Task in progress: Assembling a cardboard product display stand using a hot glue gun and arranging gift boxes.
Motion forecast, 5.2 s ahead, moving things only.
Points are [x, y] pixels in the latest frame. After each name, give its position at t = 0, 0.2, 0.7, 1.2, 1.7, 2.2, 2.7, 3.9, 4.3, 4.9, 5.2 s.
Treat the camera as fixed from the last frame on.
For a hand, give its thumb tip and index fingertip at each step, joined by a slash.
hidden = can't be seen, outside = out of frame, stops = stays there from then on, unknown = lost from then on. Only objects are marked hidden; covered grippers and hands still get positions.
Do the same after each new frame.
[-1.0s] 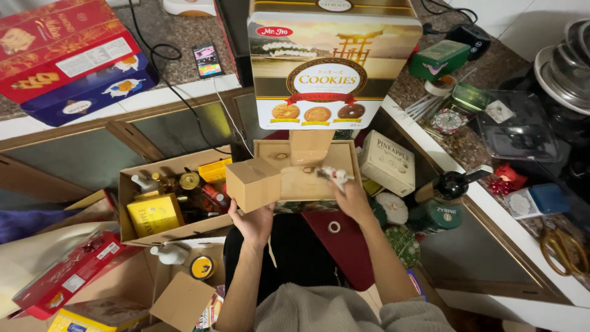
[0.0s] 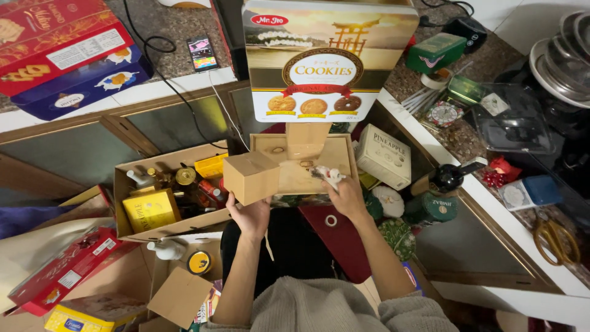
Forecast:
small brown cardboard box: [252, 177] [257, 177] [287, 175] [277, 181] [273, 179] [269, 181] [262, 178] [306, 161] stops
white hot glue gun: [330, 176] [339, 182] [377, 217] [324, 204] [333, 201] [348, 204] [361, 242] [366, 245] stops
left hand: [230, 192]/[243, 177] [237, 191]/[244, 176] [290, 192]/[260, 172] [253, 195]/[266, 188] [247, 194]/[266, 186] [245, 194]/[258, 186] [247, 193]/[246, 185] [299, 183]/[285, 162] [296, 180]/[293, 163] [293, 184]/[296, 165] [289, 183]/[295, 165]
right hand: [323, 184]/[334, 190] [327, 188]/[339, 203] [373, 216]/[360, 234] [318, 212]/[307, 227] [333, 204]/[319, 220] [345, 209]/[341, 234] [361, 243]/[350, 254] [320, 180]/[328, 167] [320, 178]/[327, 162] [319, 175]/[319, 157] [322, 180]/[321, 159]

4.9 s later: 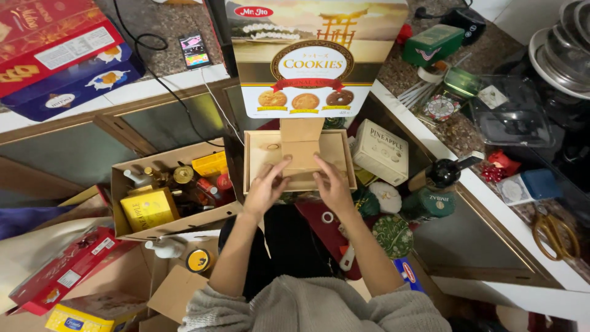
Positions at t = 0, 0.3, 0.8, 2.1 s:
left hand: [289, 180]/[291, 160] [285, 179]/[290, 161] [284, 178]/[289, 165] [318, 221]/[298, 182]
right hand: [315, 171]/[315, 152] [318, 176]/[316, 155] [316, 178]/[316, 158] [363, 215]/[383, 193]

